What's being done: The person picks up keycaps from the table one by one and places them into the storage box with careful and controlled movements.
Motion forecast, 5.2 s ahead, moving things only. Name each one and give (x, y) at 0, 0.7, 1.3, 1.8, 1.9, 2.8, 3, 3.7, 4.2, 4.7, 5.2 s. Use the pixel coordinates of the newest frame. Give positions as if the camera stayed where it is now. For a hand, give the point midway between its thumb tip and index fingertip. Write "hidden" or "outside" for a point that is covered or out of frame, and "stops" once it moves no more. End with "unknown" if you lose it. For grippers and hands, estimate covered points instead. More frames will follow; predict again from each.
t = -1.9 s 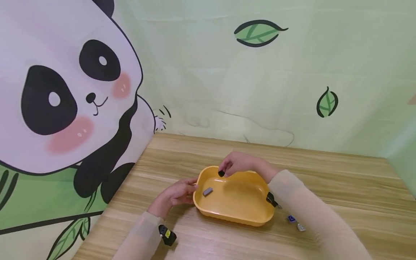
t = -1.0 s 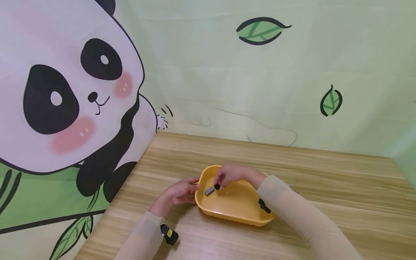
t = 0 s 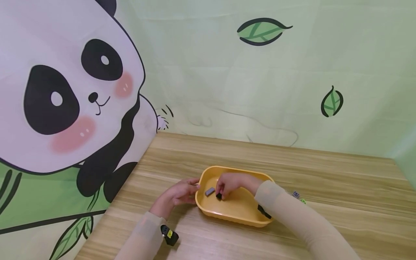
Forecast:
right hand: (217, 192) (217, 192) (217, 193) (217, 191) (217, 191) (220, 181) (221, 179) (228, 168) (237, 164) (251, 163) (269, 166)

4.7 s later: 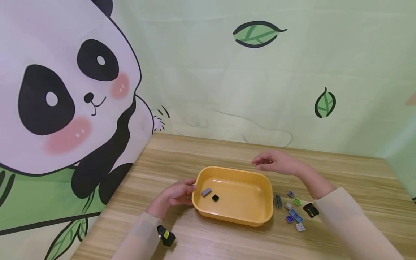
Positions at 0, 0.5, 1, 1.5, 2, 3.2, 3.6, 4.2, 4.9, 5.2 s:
green square keycap: (298, 201) (298, 201) (298, 201) (298, 201) (298, 201) (297, 201) (297, 200) (298, 196) (298, 184) (298, 179)
right hand: (248, 163) (265, 166) (281, 177) (291, 186) (292, 193) (288, 196) (287, 197) (288, 193) (289, 182) (287, 176)

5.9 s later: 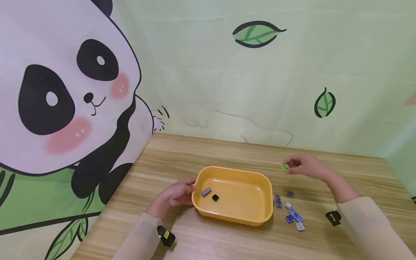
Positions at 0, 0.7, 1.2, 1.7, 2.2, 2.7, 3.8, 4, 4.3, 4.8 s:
green square keycap: (285, 167) (270, 158) (259, 155) (243, 153) (233, 155) (226, 162) (219, 177) (218, 180) (217, 183) (217, 186)
right hand: (275, 166) (262, 158) (251, 156) (237, 154) (229, 155) (222, 162) (216, 175) (215, 178) (215, 180) (215, 183)

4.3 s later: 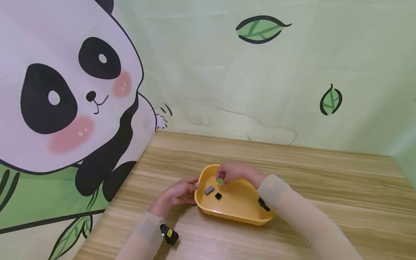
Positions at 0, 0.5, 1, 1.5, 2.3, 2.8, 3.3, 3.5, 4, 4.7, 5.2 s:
right hand: (218, 179) (218, 181) (220, 183) (220, 181) (220, 177) (221, 172) (225, 168) (226, 167) (231, 166) (244, 168) (263, 170)

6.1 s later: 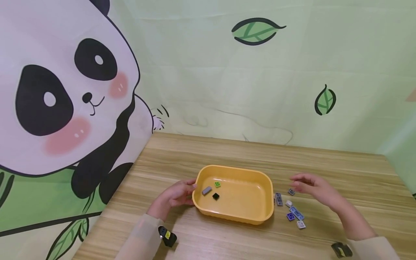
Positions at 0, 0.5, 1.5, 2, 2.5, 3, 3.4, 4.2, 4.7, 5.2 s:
gray-blue square keycap: (291, 191) (291, 191) (291, 191) (291, 191) (291, 191) (292, 190) (294, 190) (298, 180) (296, 172) (288, 168)
right hand: (283, 177) (291, 183) (285, 187) (282, 188) (282, 188) (284, 187) (286, 186) (289, 178) (287, 172) (279, 167)

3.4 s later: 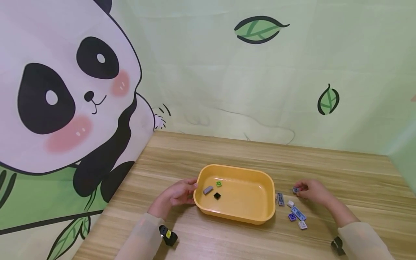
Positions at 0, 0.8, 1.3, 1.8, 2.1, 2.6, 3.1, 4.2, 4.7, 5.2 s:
gray-blue square keycap: (296, 190) (300, 180) (299, 173) (290, 168) (283, 166) (278, 164) (264, 161) (229, 170) (220, 174) (214, 183)
right hand: (287, 186) (291, 178) (289, 172) (281, 167) (274, 165) (269, 163) (256, 161) (225, 168) (216, 172) (211, 181)

